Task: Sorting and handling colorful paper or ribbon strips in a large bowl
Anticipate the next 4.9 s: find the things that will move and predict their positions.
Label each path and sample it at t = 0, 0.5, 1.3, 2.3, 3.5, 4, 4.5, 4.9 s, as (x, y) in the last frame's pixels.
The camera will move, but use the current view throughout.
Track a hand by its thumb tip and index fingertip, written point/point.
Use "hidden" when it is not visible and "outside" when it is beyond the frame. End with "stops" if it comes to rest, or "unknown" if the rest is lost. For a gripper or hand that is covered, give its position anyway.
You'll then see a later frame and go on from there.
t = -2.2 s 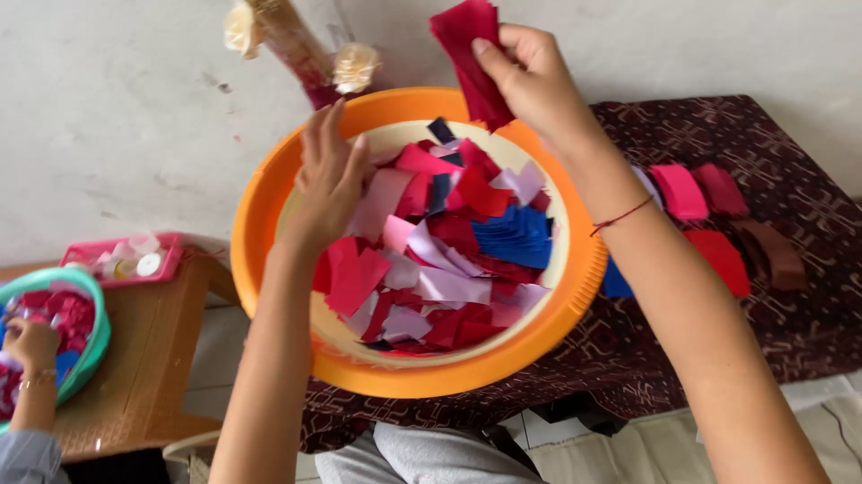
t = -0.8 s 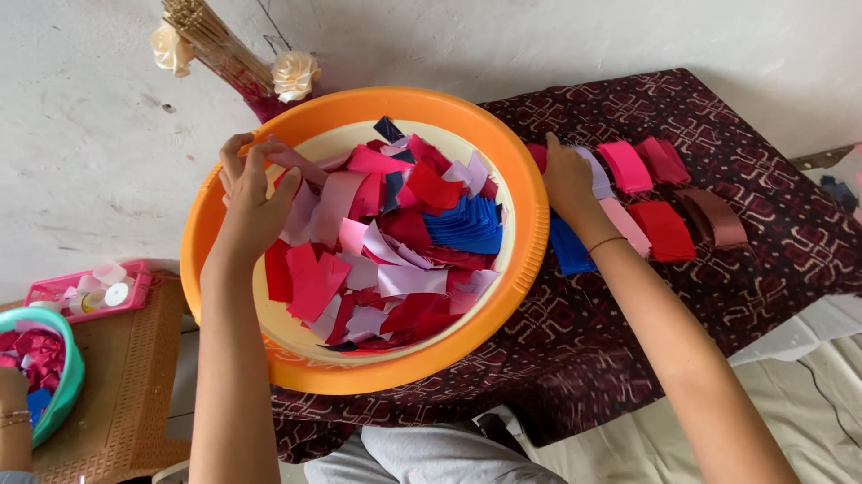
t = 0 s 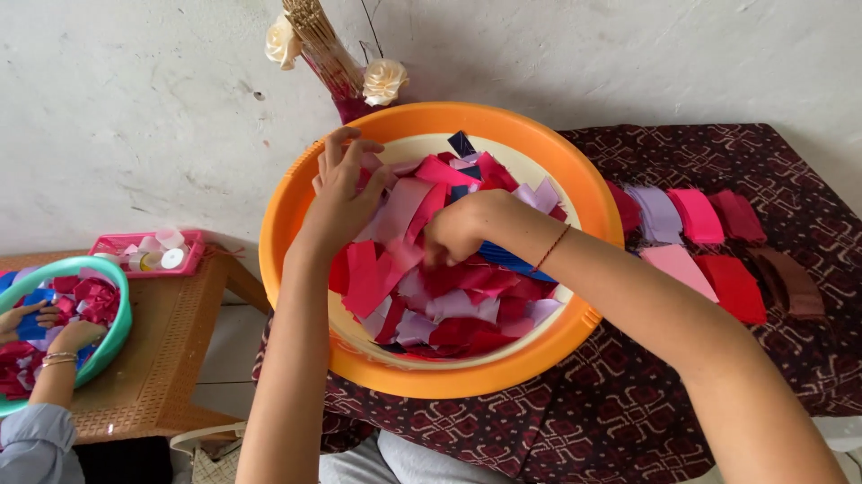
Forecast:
stack of blue ribbon strips: hidden hidden hidden (386, 174) (346, 175) (350, 177) (391, 194) (401, 207)
left hand: (384, 172)/(381, 158) (394, 179)/(389, 167) (380, 173)/(389, 169) (385, 151)/(380, 187) (337, 142)/(361, 142) (341, 143)/(369, 147) (375, 159)/(385, 160) (412, 197)/(431, 161)
right hand: (445, 272)/(440, 264) (470, 261)/(481, 217) (432, 202)/(444, 201) (397, 167)/(402, 148) (426, 224)/(434, 207) (412, 214)/(391, 178) (396, 197)/(372, 156) (394, 173)/(383, 137)

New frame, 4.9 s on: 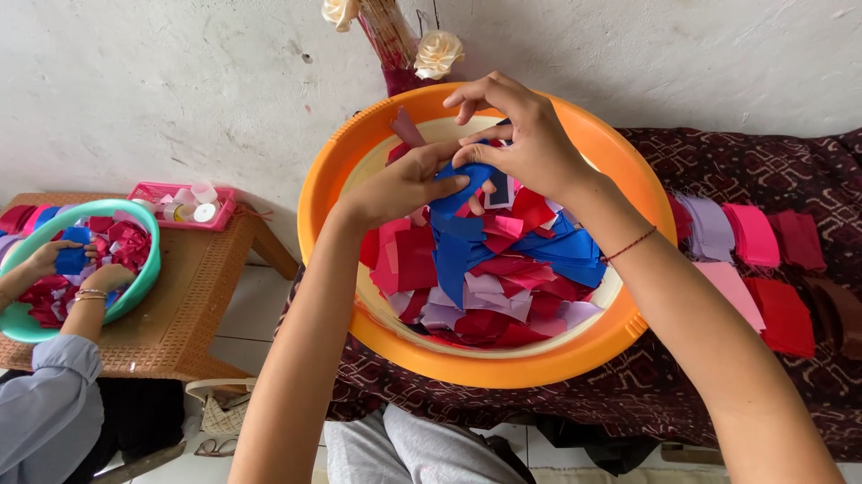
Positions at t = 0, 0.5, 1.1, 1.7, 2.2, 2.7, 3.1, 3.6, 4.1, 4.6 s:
stack of blue ribbon strips: (455, 188) (403, 128) (439, 164) (446, 157) (430, 156) (429, 165) (412, 162) stops
left hand: (468, 179)/(491, 143) (421, 112)/(417, 98) (452, 131)/(454, 129) (458, 150)/(476, 126) (449, 128)/(458, 128) (428, 133)/(424, 137) (409, 124)/(433, 144) (412, 110)/(434, 125) (418, 113)/(437, 130) (422, 115)/(437, 135)
right hand: (453, 151)/(449, 110) (444, 307)/(466, 265) (460, 158)/(450, 148) (457, 131)/(458, 113) (475, 147)/(467, 168) (438, 232)/(448, 219) (473, 122)/(480, 101) (414, 189)/(407, 157) (457, 211)/(430, 189) (440, 200)/(436, 201)

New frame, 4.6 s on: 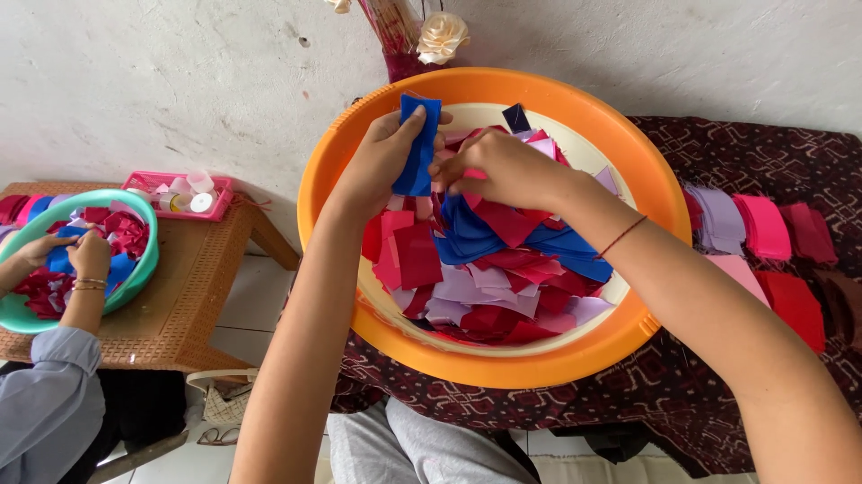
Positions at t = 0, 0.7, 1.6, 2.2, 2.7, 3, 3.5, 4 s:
stack of blue ribbon strips: (418, 145) (420, 153) (430, 159) (403, 135) (402, 139) (420, 164) (418, 152) (412, 134)
left hand: (428, 103)/(444, 124) (394, 81)/(440, 140) (444, 123)/(440, 150) (396, 96)/(413, 98) (401, 95)/(412, 108) (424, 109)/(449, 147) (398, 93)/(429, 128) (413, 105)/(414, 106)
right hand: (446, 192)/(442, 193) (434, 153)/(438, 149) (405, 208)/(420, 82) (459, 184)/(440, 179) (444, 181)/(438, 181) (481, 104)/(476, 105) (424, 152)/(427, 158) (424, 166)/(409, 172)

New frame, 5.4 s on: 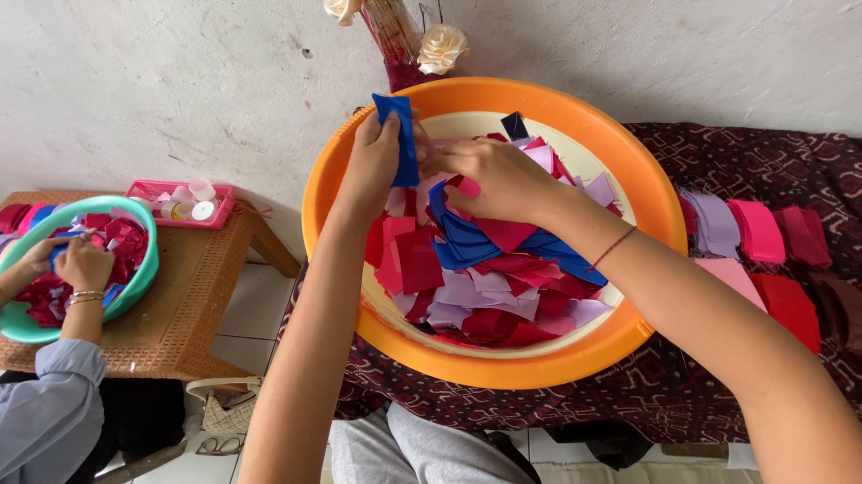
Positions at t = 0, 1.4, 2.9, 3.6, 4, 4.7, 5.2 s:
stack of blue ribbon strips: (399, 140) (412, 135) (397, 144) (425, 184) (417, 151) (400, 145) (405, 149)
left hand: (400, 111)/(421, 112) (409, 89)/(417, 132) (398, 101)/(419, 117) (451, 145)/(442, 163) (407, 120)/(415, 133) (403, 106)/(421, 114) (404, 109)/(428, 120)
right hand: (447, 190)/(424, 180) (426, 164)/(424, 163) (454, 215)/(443, 200) (475, 118)/(479, 126) (417, 180)/(427, 170) (478, 148)/(455, 142) (449, 193)/(440, 189)

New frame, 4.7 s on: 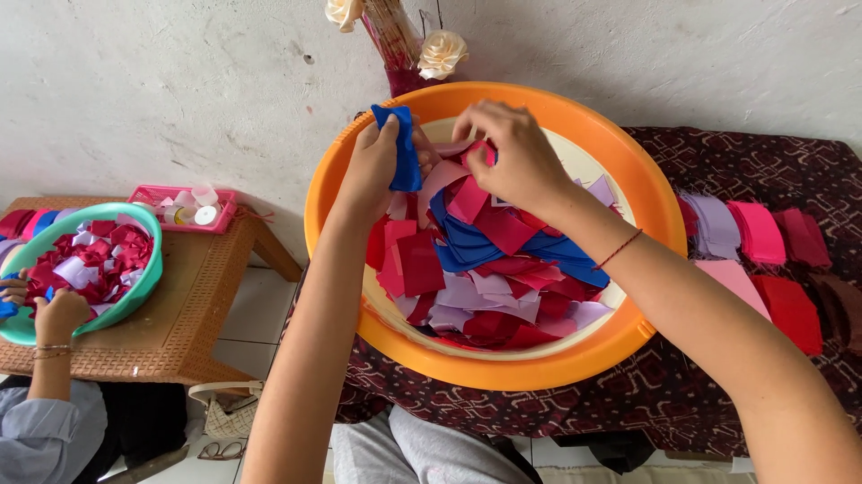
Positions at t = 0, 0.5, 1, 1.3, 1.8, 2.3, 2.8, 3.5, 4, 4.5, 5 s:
stack of blue ribbon strips: (400, 148) (405, 152) (416, 166) (425, 183) (410, 152) (422, 156) (412, 154) (422, 174) (423, 186) (411, 152) (424, 164)
shiny blue ribbon strip: hidden hidden hidden hidden hidden hidden hidden (459, 142) (497, 227) stops
left hand: (403, 110)/(421, 117) (404, 112)/(428, 123) (424, 116)/(446, 140) (429, 146)/(450, 170) (375, 88)/(434, 127) (440, 124)/(449, 140) (414, 117)/(439, 125) (434, 118)/(449, 147) (433, 139)/(455, 179) (422, 109)/(440, 128) (453, 131)/(453, 162)
right hand: (478, 150)/(454, 144) (449, 195)/(441, 191) (466, 139)/(467, 145) (458, 126)/(460, 126) (417, 174)/(423, 175) (443, 134)/(424, 102) (467, 169)/(446, 142) (468, 126)/(473, 132) (462, 126)/(460, 113) (411, 186)/(411, 190) (407, 220)/(424, 92)

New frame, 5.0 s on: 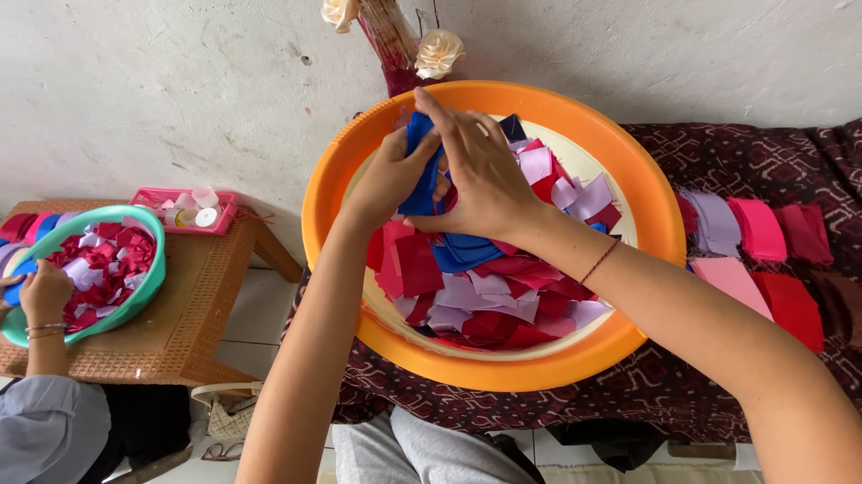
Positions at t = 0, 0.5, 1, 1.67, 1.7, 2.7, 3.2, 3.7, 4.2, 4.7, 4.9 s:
stack of blue ribbon strips: (422, 164) (429, 162) (407, 142) (426, 174) (427, 180) (408, 150) (430, 162) (425, 158) (426, 159) (427, 177) (426, 177)
blue ribbon strip: hidden hidden hidden hidden hidden hidden hidden hidden (463, 168) (471, 134) (439, 148)
left hand: (450, 130)/(451, 161) (451, 134)/(455, 147) (403, 114)/(428, 118) (433, 129)/(452, 158) (435, 136)/(456, 169) (410, 105)/(429, 128) (448, 123)/(460, 147) (427, 116)/(439, 134) (438, 118)/(443, 133) (434, 121)/(452, 165) (433, 111)/(445, 179)
right hand: (404, 221)/(420, 92) (414, 211)/(402, 124) (482, 156)/(465, 131) (479, 113)/(475, 107) (484, 105)/(478, 106) (418, 185)/(397, 137) (448, 130)/(431, 117) (457, 197)/(452, 196) (461, 157)/(455, 153) (468, 119)/(475, 107) (437, 156)/(437, 102)

